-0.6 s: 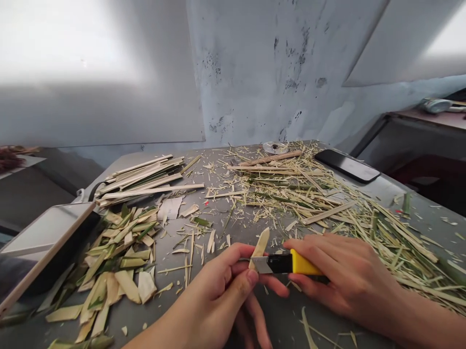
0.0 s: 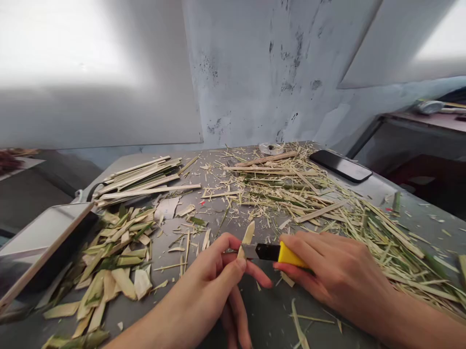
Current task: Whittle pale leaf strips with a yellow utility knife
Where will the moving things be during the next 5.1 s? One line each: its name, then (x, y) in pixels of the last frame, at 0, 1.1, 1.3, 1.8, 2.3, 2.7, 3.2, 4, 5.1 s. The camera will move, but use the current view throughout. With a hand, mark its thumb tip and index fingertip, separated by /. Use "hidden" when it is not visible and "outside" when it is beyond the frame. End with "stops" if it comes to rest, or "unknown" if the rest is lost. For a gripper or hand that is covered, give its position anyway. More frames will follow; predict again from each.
yellow and black utility knife: (288, 254) (297, 261) (293, 261) (294, 249) (290, 257) (329, 197) (293, 267) (301, 272) (296, 257)
short pointed pale leaf strip: (246, 241) (251, 249) (251, 250) (250, 242) (248, 247) (245, 246) (248, 252) (256, 260) (275, 294)
left hand: (251, 252)/(250, 262) (259, 263)/(256, 279) (260, 265)/(254, 280) (256, 258)/(251, 275) (254, 252)/(245, 287) (251, 263)/(243, 298) (251, 273)/(247, 305) (259, 284)/(253, 316) (280, 304)/(272, 336)
right hand: (280, 264)/(283, 247) (288, 276)/(288, 256) (281, 274)/(293, 263) (284, 265)/(301, 251) (274, 273)/(294, 264) (324, 204)/(343, 207) (282, 283)/(303, 277) (286, 291)/(306, 282) (267, 295)/(278, 294)

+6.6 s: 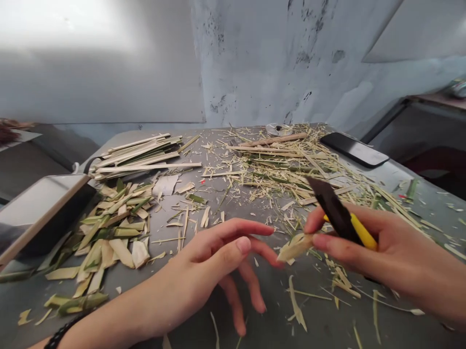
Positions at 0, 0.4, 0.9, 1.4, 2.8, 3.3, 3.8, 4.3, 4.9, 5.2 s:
yellow and black utility knife: (349, 227) (321, 230) (303, 241) (315, 241) (327, 214) (330, 200) (299, 242) (315, 244) (313, 216) (323, 229)
short pointed pale leaf strip: (296, 247) (266, 250) (261, 228) (253, 237) (264, 234) (270, 249) (252, 231) (248, 225) (259, 231) (254, 229)
left hand: (254, 237)/(280, 235) (280, 259)/(270, 283) (275, 248)/(259, 263) (260, 241)/(261, 255) (242, 250)/(246, 251) (245, 263)/(253, 254) (245, 248)/(253, 246) (251, 227)/(251, 246) (238, 250)/(251, 244) (240, 241)/(244, 238)
right hand: (310, 244)/(308, 237) (298, 241)/(292, 224) (288, 255)/(287, 234) (303, 250)/(306, 236) (310, 224)/(326, 235) (312, 205)/(330, 220) (292, 239)/(308, 251) (299, 254)/(316, 261) (300, 217)/(316, 233) (306, 235)/(321, 247)

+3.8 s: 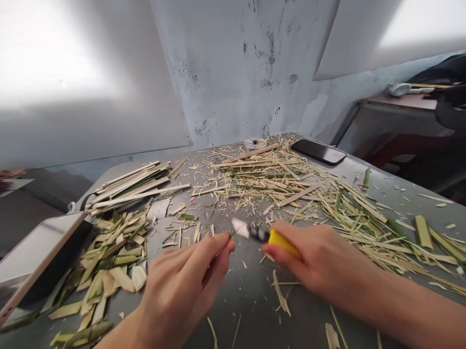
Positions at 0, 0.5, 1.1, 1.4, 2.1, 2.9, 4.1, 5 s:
yellow and black utility knife: (276, 239) (284, 237) (285, 216) (286, 224) (287, 213) (290, 225) (285, 225) (282, 239)
short pointed pale leaf strip: (230, 236) (227, 231) (236, 234) (231, 233) (245, 246) (245, 238) (235, 231) (242, 234)
left hand: (225, 250)/(232, 247) (228, 232)/(232, 249) (221, 253)/(229, 245) (222, 245)/(224, 242) (229, 258)/(237, 251) (237, 244)/(237, 260) (246, 246)/(249, 271) (246, 245)/(249, 266)
right hand: (267, 237)/(286, 246) (269, 247)/(289, 252) (273, 218)/(293, 230) (271, 231)/(290, 240) (271, 217)/(291, 231) (275, 231)/(287, 235) (277, 225)/(300, 225) (266, 254)/(288, 251)

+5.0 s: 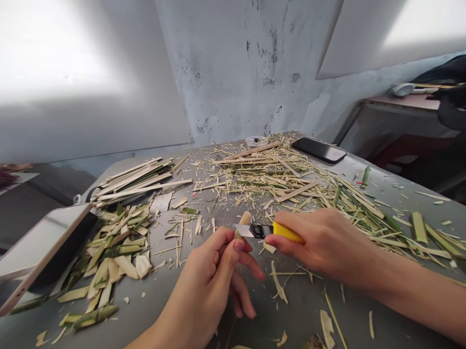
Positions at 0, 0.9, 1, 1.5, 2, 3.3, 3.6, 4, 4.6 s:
yellow and black utility knife: (280, 231) (281, 222) (279, 219) (281, 203) (256, 214) (284, 208) (300, 213) (314, 178) (309, 214)
short pointed pale leaf strip: (242, 225) (242, 219) (241, 217) (252, 235) (244, 259) (228, 231) (215, 232) (217, 242) (209, 226)
left hand: (246, 235)/(248, 254) (248, 230)/(249, 253) (249, 227)/(246, 249) (265, 247)/(259, 267) (262, 257)/(256, 231) (201, 217)/(232, 219) (213, 222)/(217, 228) (221, 229)/(223, 224) (216, 222)/(216, 221)
right hand: (265, 244)/(286, 243) (265, 236)/(289, 231) (265, 232)/(287, 225) (258, 220)/(269, 217) (238, 238)/(252, 240) (286, 222)/(270, 196) (301, 190)/(278, 188) (293, 193)/(279, 204) (292, 210)/(273, 189)

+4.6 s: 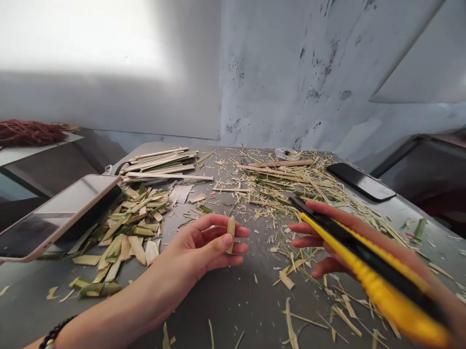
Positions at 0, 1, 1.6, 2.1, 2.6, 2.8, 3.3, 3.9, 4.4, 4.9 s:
yellow and black utility knife: (357, 260) (318, 270) (309, 282) (406, 183) (353, 189) (348, 190) (423, 150) (345, 271) (319, 296) (388, 198)
short pointed pale leaf strip: (231, 235) (253, 249) (263, 260) outside (300, 170) (294, 165) (279, 273) (275, 269) (261, 273) (279, 311)
left hand: (240, 233)/(238, 231) (255, 250)/(261, 268) (263, 262)/(270, 305) outside (302, 180)/(297, 233) (291, 171)/(290, 229) (302, 292)/(300, 339) (289, 282)/(288, 278) (256, 282)/(264, 292) (301, 340)/(275, 323)
right hand: (336, 248)/(308, 213) (302, 279)/(298, 277) (297, 297)/(320, 302) (376, 184)/(397, 215) (326, 194)/(365, 220) (312, 207)/(353, 226) (419, 150)/(431, 194) (333, 289)/(336, 286) (301, 320)/(310, 323) (403, 208)/(390, 238)

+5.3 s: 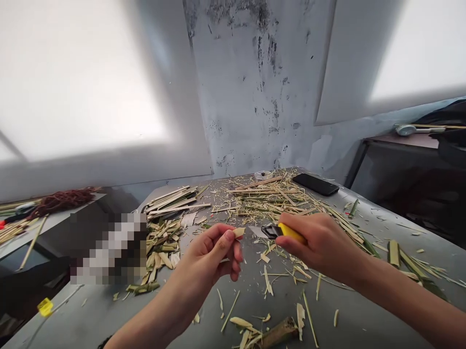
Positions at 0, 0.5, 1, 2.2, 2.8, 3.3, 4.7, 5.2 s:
yellow and black utility knife: (285, 231) (283, 241) (320, 185) (276, 239) (275, 240) (274, 242) (278, 236) (281, 222)
short pointed pale leaf strip: (237, 234) (247, 245) (258, 260) (241, 235) (243, 234) (243, 235) (245, 240) (244, 243)
left hand: (239, 230)/(240, 243) (246, 238)/(246, 258) (254, 259)/(263, 280) (241, 232)/(244, 247) (244, 233)/(247, 248) (243, 234)/(247, 249) (251, 240)/(248, 248) (251, 245)/(244, 258)
right hand: (274, 242)/(295, 243) (270, 254)/(289, 250) (307, 190)/(335, 206) (265, 247)/(286, 249) (262, 247)/(283, 250) (261, 249)/(282, 251) (266, 242)/(284, 247) (272, 225)/(293, 231)

